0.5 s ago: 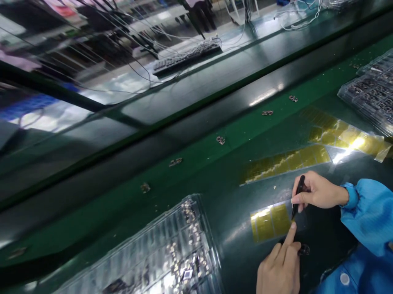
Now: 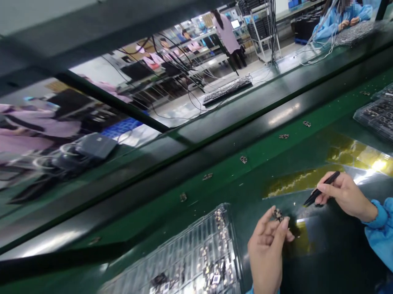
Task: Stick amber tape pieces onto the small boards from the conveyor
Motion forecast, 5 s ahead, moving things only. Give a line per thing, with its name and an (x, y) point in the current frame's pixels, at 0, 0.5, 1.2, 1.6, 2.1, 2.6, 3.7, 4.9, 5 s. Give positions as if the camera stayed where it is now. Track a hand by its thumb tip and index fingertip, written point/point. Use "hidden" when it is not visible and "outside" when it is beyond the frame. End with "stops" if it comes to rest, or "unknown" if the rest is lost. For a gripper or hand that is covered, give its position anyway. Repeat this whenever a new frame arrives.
black tweezers: (322, 189) (310, 192) (308, 193) (309, 194) (329, 194) (323, 205) (317, 210) (319, 187) (321, 188)
small circuit board: (279, 216) (292, 204) (291, 205) (291, 207) (256, 197) (217, 177) (176, 194) stops
small circuit board: (244, 159) (244, 159) (244, 159) (244, 159) (244, 159) (244, 159) (244, 159) (282, 210) (285, 214)
small amber tape piece: (304, 206) (289, 202) (289, 204) (288, 205) hidden hidden hidden hidden hidden
left hand: (286, 222)/(278, 214) (298, 207)/(292, 204) (300, 207)/(295, 204) (293, 206)/(292, 207) (257, 193)/(257, 197) (207, 169)/(207, 170) (305, 282)/(316, 280) unknown
right hand: (316, 187)/(318, 189) (303, 190)/(306, 194) (301, 191)/(305, 195) (302, 194)/(304, 197) (318, 198)/(314, 191) (316, 209)/(312, 201) (310, 214)/(313, 214) (314, 184)/(317, 187) (314, 184)/(316, 187)

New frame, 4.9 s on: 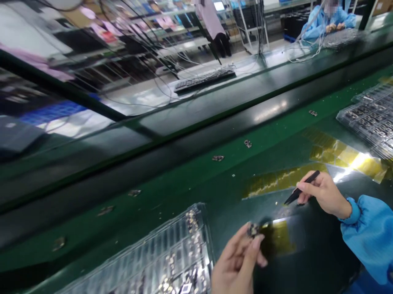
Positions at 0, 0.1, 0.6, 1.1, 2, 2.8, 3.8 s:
black tweezers: (302, 187) (304, 187) (293, 196) (293, 198) (294, 200) (301, 205) (303, 209)
small circuit board: (260, 215) (264, 218) (268, 214) (267, 215) (271, 217) (155, 180) (147, 189)
small circuit board: (218, 158) (218, 158) (218, 158) (218, 158) (218, 158) (218, 158) (115, 198)
small amber tape piece: (283, 204) (283, 204) (270, 209) (271, 210) (272, 209) hidden hidden
right hand: (297, 184)/(300, 187) (297, 185)/(300, 186) (285, 195)/(289, 198) (284, 196)/(288, 199) (285, 200)/(287, 202) (294, 209)/(292, 203) (296, 213)/(293, 210)

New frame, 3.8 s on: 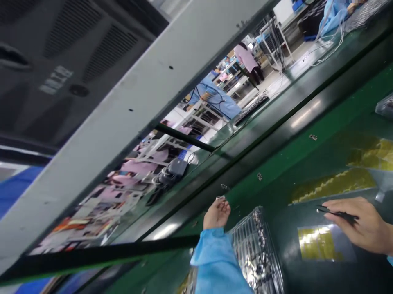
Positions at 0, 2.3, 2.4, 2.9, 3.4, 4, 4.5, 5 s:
black tweezers: (338, 214) (339, 192) (342, 202) (339, 224) (340, 224) (340, 191) (335, 197) (333, 199)
small circuit board: (220, 199) hidden hidden (356, 283) (356, 283) (333, 237) (319, 209) (320, 209)
small amber tape piece: hidden hidden hidden hidden hidden (324, 207) (313, 208) (313, 208)
left hand: (224, 195)/(226, 195) (262, 196)/(257, 192) (290, 237)/(286, 229) (342, 281)/(347, 285) (344, 281)/(349, 286) unknown
right hand: (332, 217)/(328, 214) (332, 200)/(335, 201) (333, 205)/(336, 202) (334, 230)/(337, 227) (332, 233)/(337, 229) (333, 190)/(338, 191) (326, 197)/(331, 198) (324, 200)/(329, 200)

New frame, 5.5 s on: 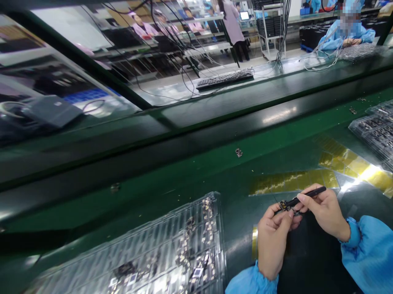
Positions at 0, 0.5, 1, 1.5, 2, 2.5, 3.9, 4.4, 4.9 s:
black tweezers: (306, 196) (307, 197) (307, 196) (307, 196) (307, 197) (314, 197) hidden (331, 183) (315, 216)
small circuit board: (286, 207) (288, 208) (288, 208) (289, 207) (288, 207) (285, 210) hidden (219, 153) (219, 153)
left hand: (296, 210)/(288, 206) (291, 209)/(289, 207) (291, 208)/(289, 206) (292, 209)/(289, 206) (288, 207)/(289, 208) (286, 208)/(286, 212) unknown

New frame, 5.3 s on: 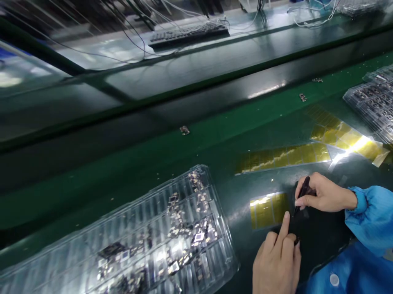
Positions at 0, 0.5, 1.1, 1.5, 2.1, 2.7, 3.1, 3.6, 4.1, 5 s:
black tweezers: (302, 196) (305, 190) (312, 164) (299, 169) stops
small amber tape piece: hidden hidden (285, 177) (273, 180) stops
left hand: (291, 244)/(295, 244) (290, 244)/(294, 247) (278, 190)/(278, 188) (283, 184)/(280, 178) (283, 184)/(281, 179) (285, 184)/(283, 180) (285, 184)/(282, 179) (285, 185)/(283, 180) (283, 183)/(282, 179) (279, 183)/(282, 181)
right hand: (295, 204)/(298, 201) (298, 200)/(301, 197) (307, 160)/(307, 163) (291, 168)/(293, 171) stops

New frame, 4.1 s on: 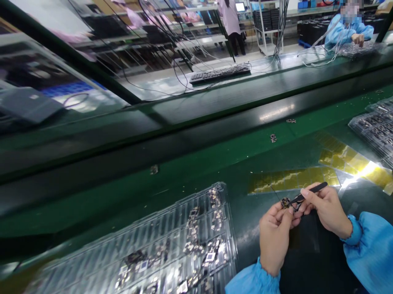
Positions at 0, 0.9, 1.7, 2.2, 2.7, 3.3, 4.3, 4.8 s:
black tweezers: (308, 193) (308, 193) (313, 201) (305, 213) (308, 219) (312, 227) (309, 201) (311, 200)
small circuit board: (289, 204) (289, 204) (237, 168) (207, 154) stops
small circuit board: (273, 138) (273, 138) (273, 138) (273, 138) (262, 168) (248, 206) (305, 248) (305, 248)
left hand: (295, 205)/(293, 201) (290, 204)/(293, 203) (235, 167)/(237, 168) (242, 145)/(240, 148) (246, 148)/(242, 147) (245, 206)/(242, 200) (295, 249)/(302, 252) (294, 250)/(301, 251)
right hand: (302, 190)/(303, 194) (301, 191)/(302, 195) (306, 203)/(302, 197) (303, 208)/(291, 205) unknown

